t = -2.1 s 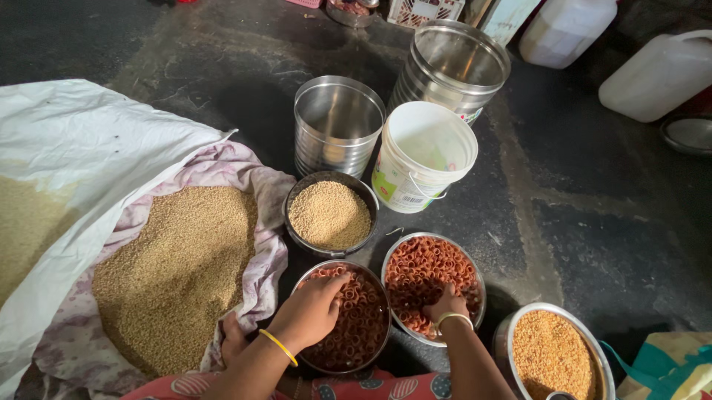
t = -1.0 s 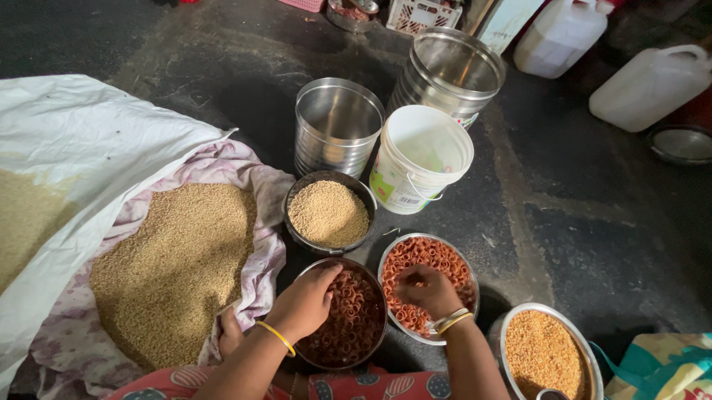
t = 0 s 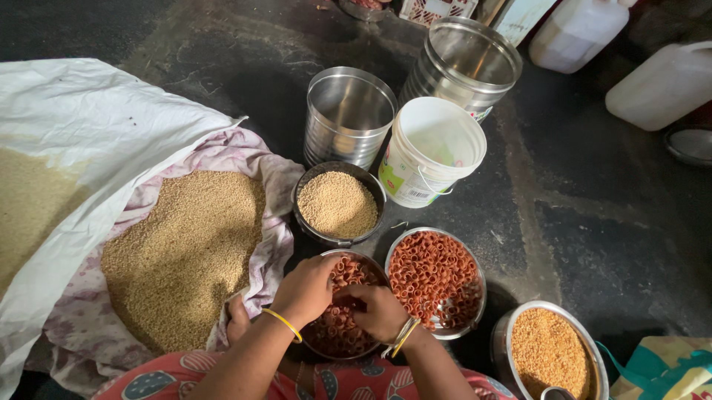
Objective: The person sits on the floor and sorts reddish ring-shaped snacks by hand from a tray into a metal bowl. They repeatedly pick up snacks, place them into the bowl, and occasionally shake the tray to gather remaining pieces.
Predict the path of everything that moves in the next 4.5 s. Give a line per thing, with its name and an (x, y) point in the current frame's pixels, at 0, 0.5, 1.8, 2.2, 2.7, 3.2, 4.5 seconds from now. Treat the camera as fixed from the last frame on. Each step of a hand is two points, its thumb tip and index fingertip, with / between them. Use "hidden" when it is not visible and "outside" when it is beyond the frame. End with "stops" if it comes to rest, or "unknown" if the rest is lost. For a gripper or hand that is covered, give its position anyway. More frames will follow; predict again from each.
handful of red ring snacks: hidden hidden hidden hidden hidden (436, 271) (383, 294)
right hand: (361, 316)/(337, 297) (356, 309)/(353, 282) (411, 303)/(445, 263) (406, 293)/(434, 251) (410, 289)/(438, 246) (423, 286)/(438, 263) (375, 291)/(373, 284)

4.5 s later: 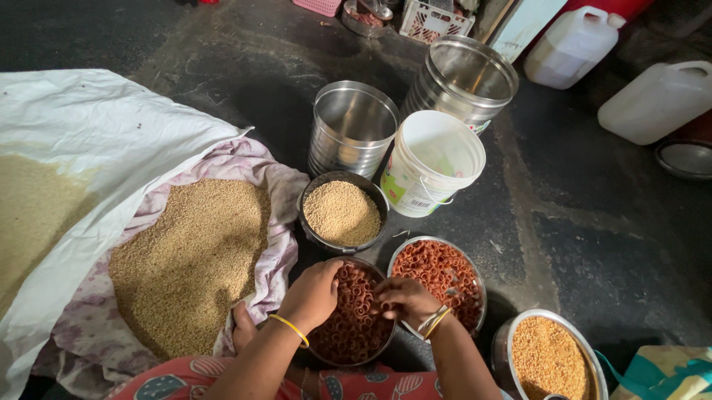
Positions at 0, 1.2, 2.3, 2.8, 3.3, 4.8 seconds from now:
right hand: (380, 298)/(377, 292) (398, 276)/(391, 268) (424, 325)/(460, 294) (430, 287)/(448, 271) (399, 294)/(420, 254) (444, 268)/(445, 268)

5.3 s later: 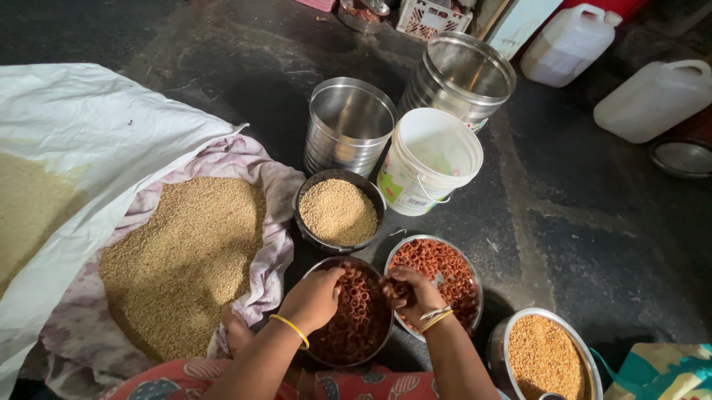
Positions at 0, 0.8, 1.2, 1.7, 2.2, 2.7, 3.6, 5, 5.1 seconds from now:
handful of red ring snacks: (398, 291) (373, 289) hidden hidden hidden hidden hidden hidden hidden
right hand: (396, 274)/(394, 274) (378, 278)/(368, 269) (376, 286)/(367, 265) (363, 292)/(363, 277) (366, 295)/(359, 281) (333, 354)/(312, 314) (360, 308)/(356, 290) (423, 299)/(441, 276) (425, 299)/(436, 285)

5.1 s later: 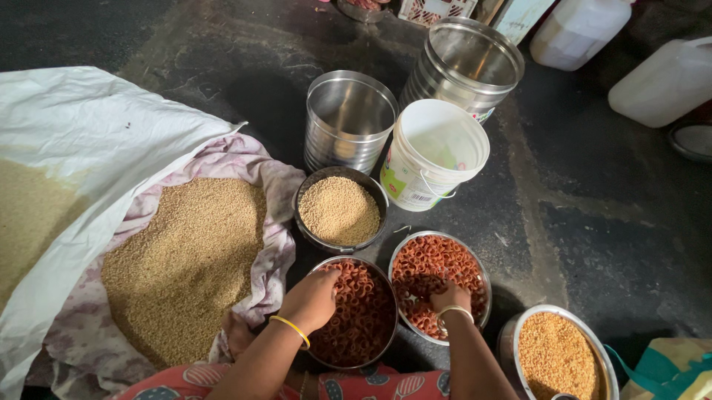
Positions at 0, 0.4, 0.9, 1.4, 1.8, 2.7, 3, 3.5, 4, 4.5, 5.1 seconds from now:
handful of red ring snacks: (443, 289) (455, 295) (393, 307) (352, 324) hidden hidden hidden hidden hidden hidden hidden
left hand: (334, 289)/(337, 272) (333, 288)/(338, 270) (332, 286)/(336, 270) (332, 286)/(337, 267) (330, 285)/(335, 269) (320, 283)/(327, 264) (319, 284)/(326, 266) (323, 284)/(329, 267) (337, 291)/(343, 274) (342, 296)/(347, 279) (343, 298)/(348, 279)
right hand: (434, 297)/(446, 282) (455, 287)/(456, 287) (383, 307)/(388, 303) (343, 338)/(339, 323) (341, 313)/(333, 304) (373, 285)/(363, 269) (362, 293)/(344, 282) (384, 294)/(365, 295) (441, 279)/(450, 271) (425, 304)/(451, 288) (424, 319)/(441, 302)

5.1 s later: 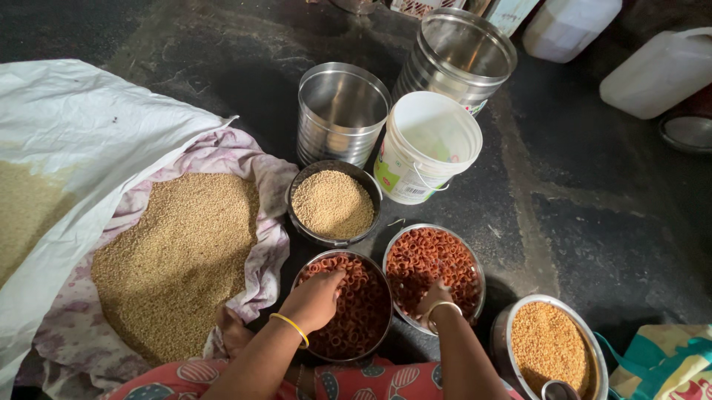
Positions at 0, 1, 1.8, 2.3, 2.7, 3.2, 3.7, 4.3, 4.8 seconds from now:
handful of red ring snacks: (431, 291) (388, 278) (378, 284) hidden hidden hidden hidden hidden hidden
left hand: (337, 291)/(341, 273) (333, 286)/(336, 267) (326, 280)/(325, 260) (326, 282)/(326, 260) (329, 284)/(329, 263) (331, 288)/(335, 267) (332, 289)/(336, 268) (337, 287)/(340, 264) (339, 287)/(339, 266)
right hand: (416, 312)/(433, 294) (383, 278)/(382, 265) (373, 292)/(372, 271) (375, 284)/(379, 269) (407, 271)/(409, 258) (479, 312)/(477, 306) (462, 301)/(462, 295) (475, 276)/(480, 274) (404, 265)/(428, 229)

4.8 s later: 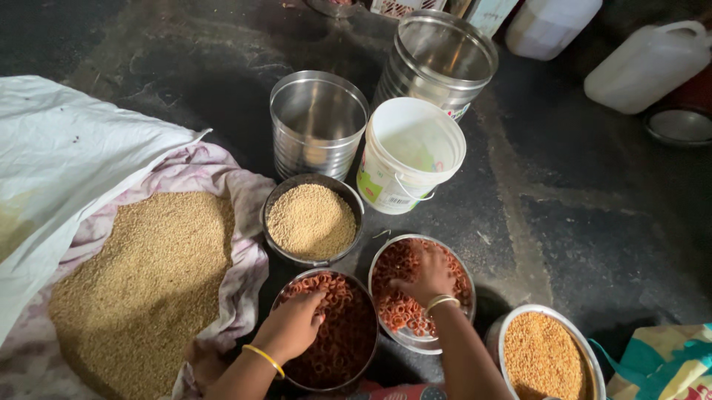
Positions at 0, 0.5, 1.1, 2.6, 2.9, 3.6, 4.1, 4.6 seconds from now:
handful of red ring snacks: hidden hidden hidden (445, 275) (439, 281) (350, 310) hidden hidden
left hand: (322, 316)/(322, 292) (325, 316)/(325, 291) (323, 318)/(323, 294) (321, 313)/(322, 291) (317, 310)/(320, 291) (307, 304)/(313, 283) stops
right hand: (393, 286)/(417, 245) (388, 290)/(402, 254) (393, 283)/(407, 257) (439, 268)/(443, 265) (435, 264)/(441, 263) (339, 317)/(333, 312) (360, 313)/(358, 310) (417, 295)/(426, 280)

